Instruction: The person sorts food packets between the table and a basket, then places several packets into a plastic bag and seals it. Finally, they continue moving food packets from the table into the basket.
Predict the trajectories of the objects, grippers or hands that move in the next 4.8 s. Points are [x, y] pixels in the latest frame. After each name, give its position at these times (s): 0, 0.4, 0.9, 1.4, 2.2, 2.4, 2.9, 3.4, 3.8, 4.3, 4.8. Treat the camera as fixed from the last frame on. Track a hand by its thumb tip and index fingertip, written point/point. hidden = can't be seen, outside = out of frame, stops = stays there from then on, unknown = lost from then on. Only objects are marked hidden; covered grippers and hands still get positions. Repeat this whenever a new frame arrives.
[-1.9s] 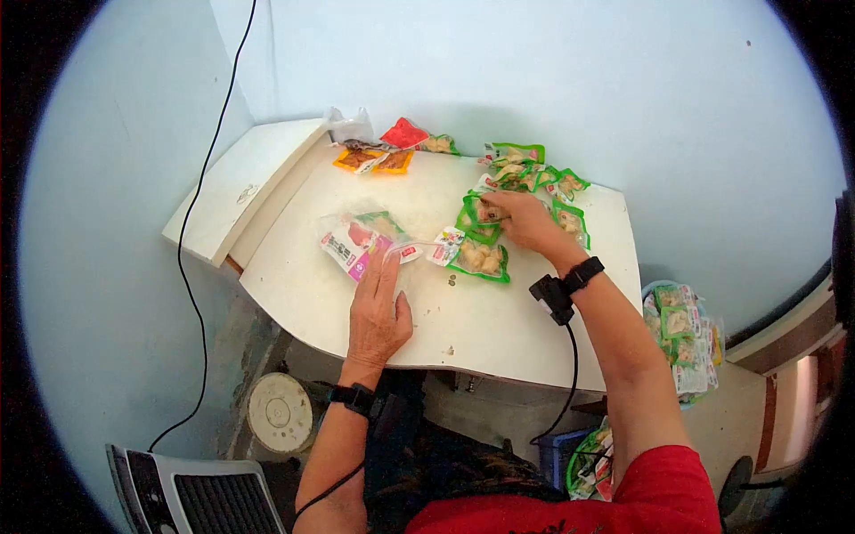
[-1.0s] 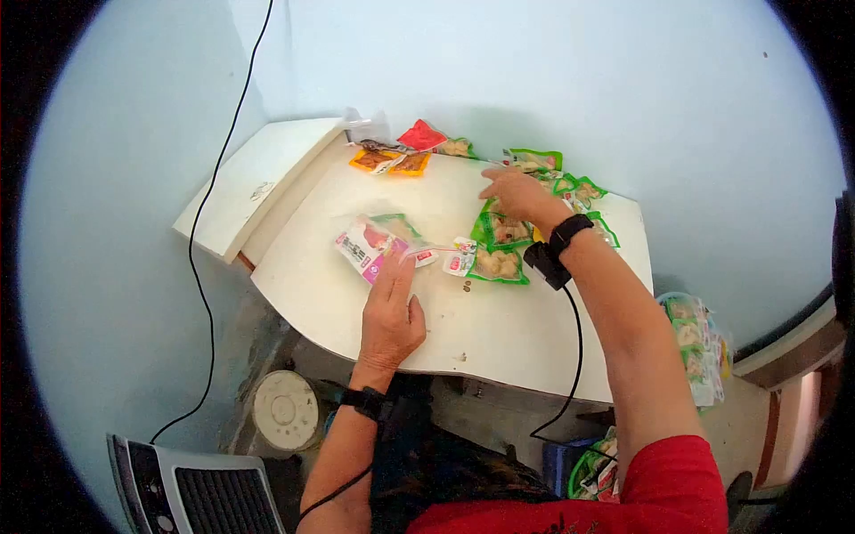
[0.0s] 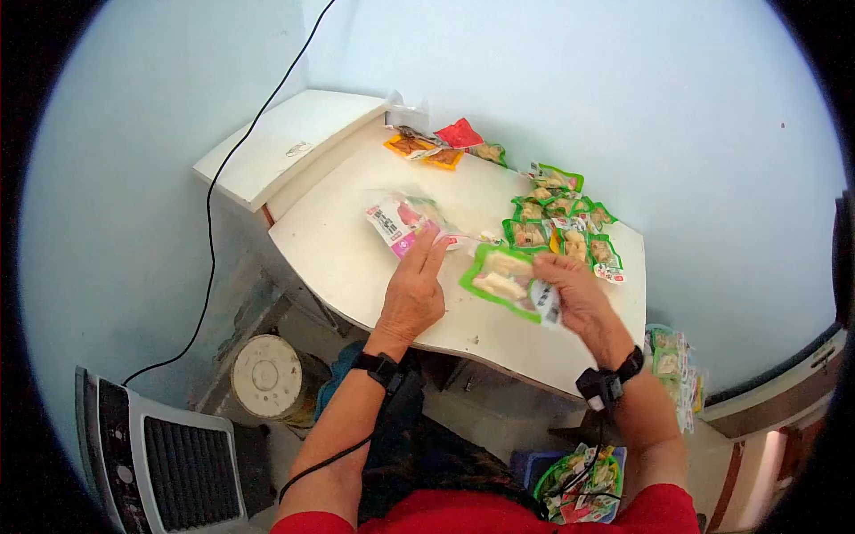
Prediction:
clear zip bag with food packets: [409, 223] [408, 221] [408, 221] [410, 220] [420, 220] [421, 218] [426, 226] [421, 233] [421, 237] [411, 257] [406, 258]
green-edged packet of pale food strips: [510, 283] [480, 286] [475, 292] [462, 271] [428, 213] [424, 211] [439, 217] [434, 224] [428, 230] [423, 252] [419, 251]
left hand: [428, 277]/[444, 238] [427, 278]/[441, 236] [428, 276]/[441, 236] [428, 273]/[445, 234] [427, 276]/[453, 241] [431, 279]/[457, 243] [438, 288]/[454, 265] [401, 302]/[407, 291] [374, 287]/[379, 281] [358, 285]/[364, 276] [353, 287]/[354, 284]
right hand: [537, 259]/[530, 262] [508, 282]/[499, 263] [494, 295]/[489, 274] [476, 265]/[470, 254] [451, 229]/[448, 226] [451, 228]/[445, 228] [509, 256]/[506, 235] [488, 267]/[482, 252] [481, 268]/[478, 250] [477, 274]/[476, 257] [465, 292]/[467, 286]

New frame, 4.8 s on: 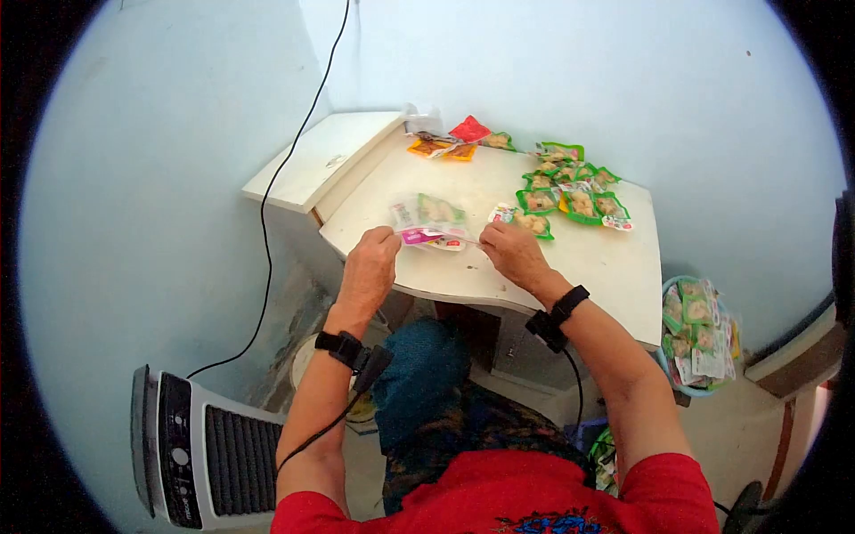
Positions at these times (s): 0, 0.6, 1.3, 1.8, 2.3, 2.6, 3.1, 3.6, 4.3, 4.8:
clear zip bag with food packets: [433, 223] [422, 228] [395, 240] [396, 375] [398, 376] [410, 375] [413, 381] [409, 379] [406, 388] [414, 385]
left hand: [393, 248]/[394, 246] [382, 248]/[385, 244] [317, 223]/[317, 217] [321, 358]/[321, 344] [365, 360]/[350, 330] [390, 352]/[384, 345] [390, 366]/[386, 357] [355, 377]/[348, 370] [386, 390]/[374, 368] [390, 387]/[381, 383]
right hand: [486, 248]/[487, 242] [475, 257]/[470, 246] [455, 180]/[459, 179] [433, 321]/[433, 327] [425, 326]/[427, 329] [428, 336]/[428, 332] [409, 355]/[410, 352] [417, 347]/[419, 345] [406, 367]/[408, 365] [414, 385]/[413, 362]

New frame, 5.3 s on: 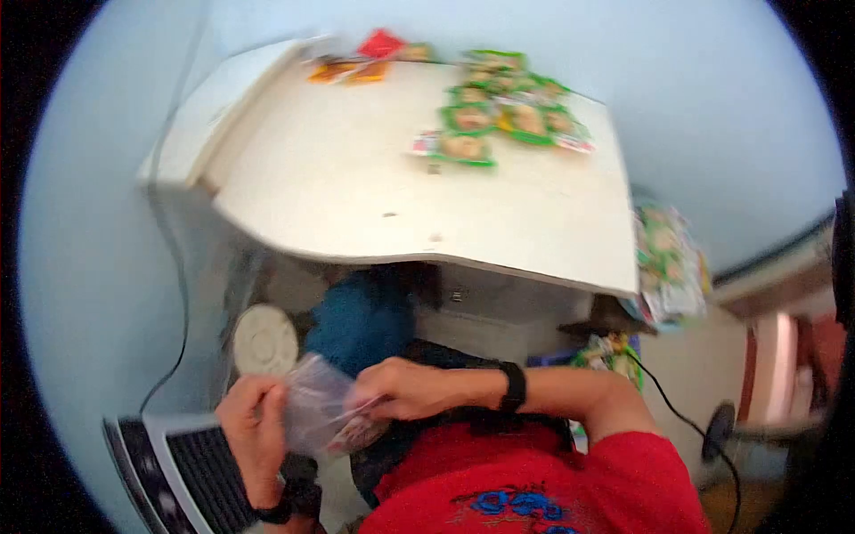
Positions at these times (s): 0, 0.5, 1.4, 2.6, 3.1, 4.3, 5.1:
clear zip bag with food packets: [325, 407] [362, 426] [630, 220] [686, 270] [674, 239] hidden hidden
empty clear plastic bag: [325, 48] [325, 48] [325, 48] [325, 48] [325, 48] [317, 46] [373, 202]
left hand: [278, 388]/[277, 392] [359, 399]/[358, 397] [401, 333]/[410, 349] [407, 281]/[410, 298] [378, 236]/[386, 245] [295, 176]/[298, 183] [264, 166]/[320, 182]
right hand: [369, 421]/[352, 413] [387, 415]/[371, 379] [664, 228]/[656, 204] [679, 257]/[686, 253] [670, 236]/[678, 225] [331, 58]/[324, 53] [380, 148]/[367, 133]

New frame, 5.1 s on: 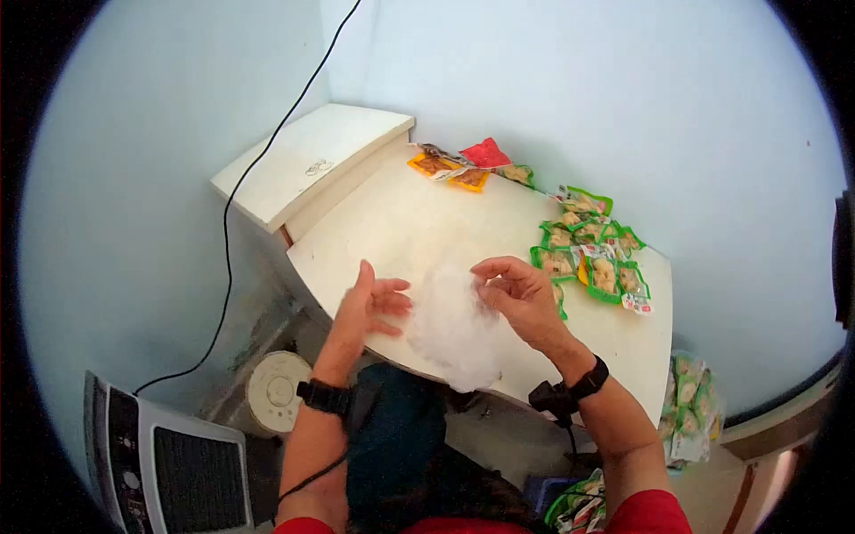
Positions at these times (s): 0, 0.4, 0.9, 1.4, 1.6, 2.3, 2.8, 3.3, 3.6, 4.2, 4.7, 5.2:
empty clear plastic bag: [452, 324] [485, 350] [473, 351] [463, 386] [474, 347] [438, 307] [454, 292] [421, 297] [427, 300] [416, 296] [433, 294] [432, 293]
left hand: [362, 259]/[407, 288] [425, 331]/[430, 335] [414, 310]/[423, 312] [444, 304]/[453, 316] [442, 312]/[457, 314] [351, 277]/[363, 280] [409, 305]/[408, 307] [363, 287]/[353, 287] [375, 292]/[368, 291] [349, 284]/[347, 290] [394, 271]/[386, 245] [388, 267]/[385, 249]
right hand: [482, 290]/[474, 271] [491, 310]/[486, 299] [509, 301]/[496, 307] [515, 325]/[498, 337] [547, 286]/[535, 292] [526, 303]/[527, 295] [521, 290]/[524, 286] [511, 298]/[488, 306] [504, 285]/[486, 309] [498, 299]/[493, 297] [490, 305]/[486, 295] [497, 295]/[506, 263]

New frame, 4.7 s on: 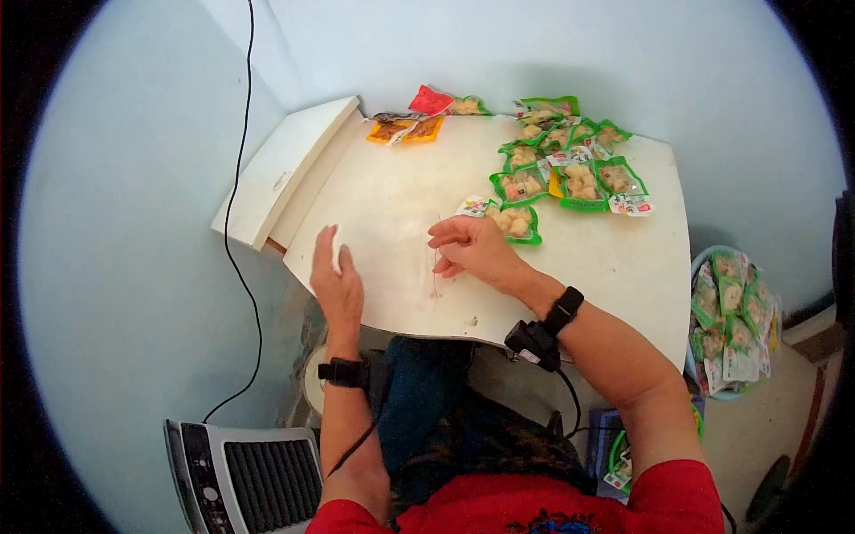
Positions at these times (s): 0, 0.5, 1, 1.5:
left hand: [344, 248]/[331, 228] [347, 245]/[345, 229] [354, 245]/[352, 230] [352, 246]/[354, 232]
right hand: [440, 252]/[438, 242] [447, 239]/[443, 204] [432, 201]/[446, 199] [399, 253]/[418, 274]

